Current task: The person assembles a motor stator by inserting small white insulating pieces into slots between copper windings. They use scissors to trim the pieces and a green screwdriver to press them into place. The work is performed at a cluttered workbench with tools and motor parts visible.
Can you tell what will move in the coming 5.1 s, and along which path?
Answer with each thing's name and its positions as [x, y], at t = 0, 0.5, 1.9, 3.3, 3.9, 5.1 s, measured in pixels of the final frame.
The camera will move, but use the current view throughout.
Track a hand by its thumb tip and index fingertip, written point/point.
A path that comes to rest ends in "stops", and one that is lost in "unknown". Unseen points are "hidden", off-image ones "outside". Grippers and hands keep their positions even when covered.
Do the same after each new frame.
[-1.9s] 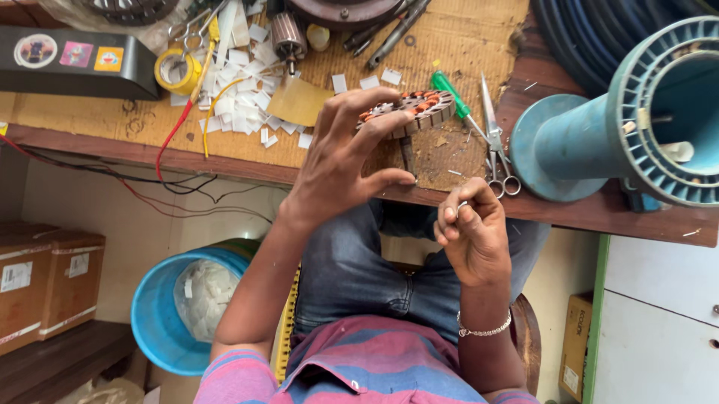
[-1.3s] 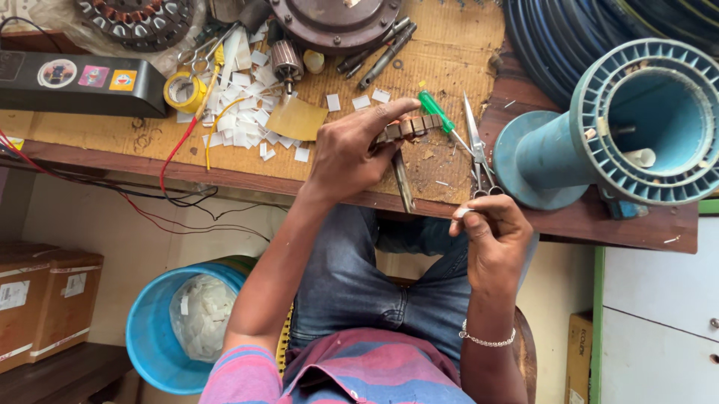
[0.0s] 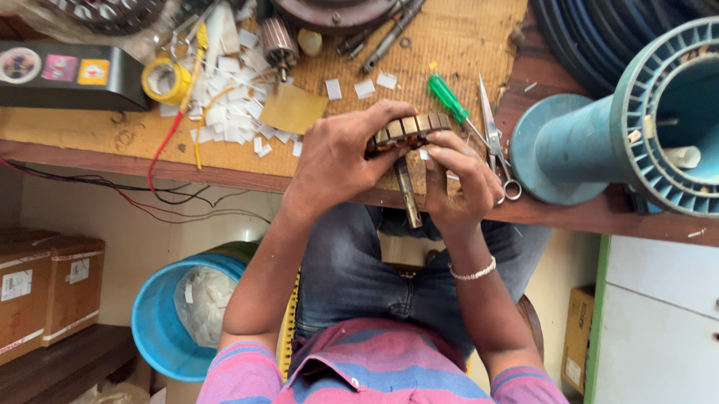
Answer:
motor stator with copper windings and shaft: [409, 131] [409, 132] [411, 135] [426, 135] [430, 135] [423, 134]
left hand: [403, 148]/[408, 111] [406, 145]/[411, 116] [415, 153]/[427, 95] [419, 156]/[414, 129] [427, 153]/[410, 137] [419, 155]/[418, 127]
right hand: [427, 153]/[436, 151] [418, 152]/[429, 150] [432, 149]/[441, 140] [434, 155]/[429, 145] [441, 157]/[431, 144] [443, 158]/[429, 144]

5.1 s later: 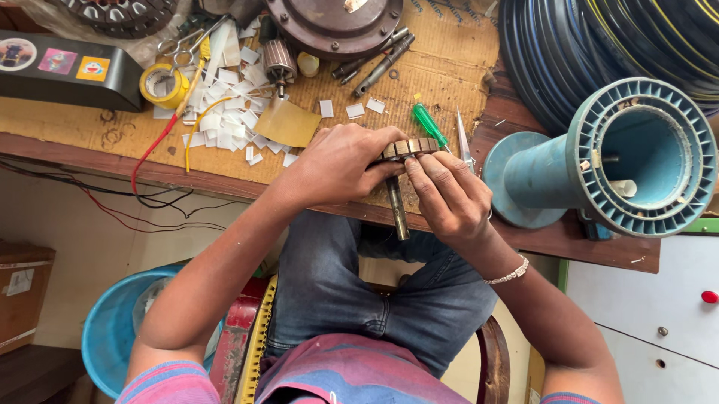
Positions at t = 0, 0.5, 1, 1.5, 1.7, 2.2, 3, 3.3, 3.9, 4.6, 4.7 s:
motor stator with copper windings and shaft: [407, 149] [404, 151] [404, 156] [392, 166] [395, 167] [397, 167] [401, 164] [401, 168] stops
left hand: [402, 168]/[402, 144] [393, 171]/[399, 141] [384, 175]/[411, 139] [392, 189]/[387, 140] [401, 195]/[390, 148] [407, 188]/[389, 155] [407, 188]/[392, 151] [407, 195]/[391, 156] [399, 188]/[394, 153] [402, 188]/[390, 154] [400, 185]/[388, 154]
right hand: [423, 171]/[412, 158] [416, 176]/[405, 158] [404, 178]/[401, 174] [397, 188]/[407, 147] [397, 191]/[406, 148] [397, 188]/[407, 151] [408, 184]/[411, 144] [419, 185]/[409, 150] [405, 189]/[413, 152] stops

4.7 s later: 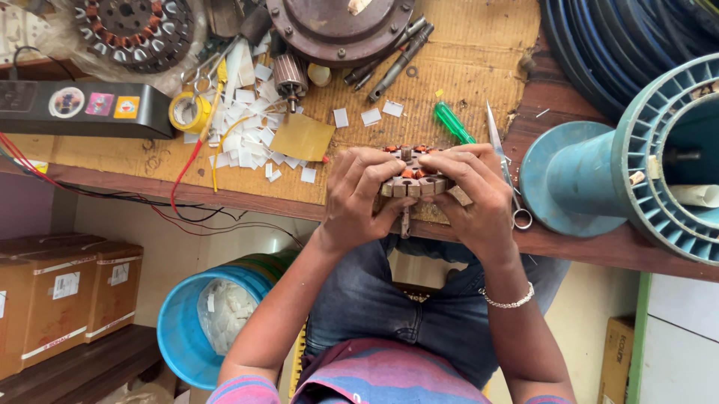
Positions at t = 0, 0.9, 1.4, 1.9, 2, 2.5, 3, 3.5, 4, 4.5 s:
motor stator with copper windings and shaft: [412, 176] [406, 170] [408, 169] [418, 156] [421, 157] [418, 167] [417, 159] [417, 166] [410, 160] [412, 160]
left hand: [417, 193]/[399, 161] [414, 191]/[395, 164] [418, 190]/[395, 167] [402, 183]/[402, 159] [406, 188]/[402, 164] [419, 195]/[411, 170] [420, 190]/[410, 168] [408, 192]/[405, 169] [412, 195]/[397, 171] [405, 194]/[398, 173]
right hand: [424, 193]/[426, 154] [410, 186]/[421, 158] [410, 184]/[421, 157] [484, 185]/[481, 178] [462, 205]/[454, 195] [450, 198]/[438, 194] [447, 192]/[439, 180] [446, 201]/[438, 194] [440, 195]/[433, 194] [433, 191]/[425, 183]

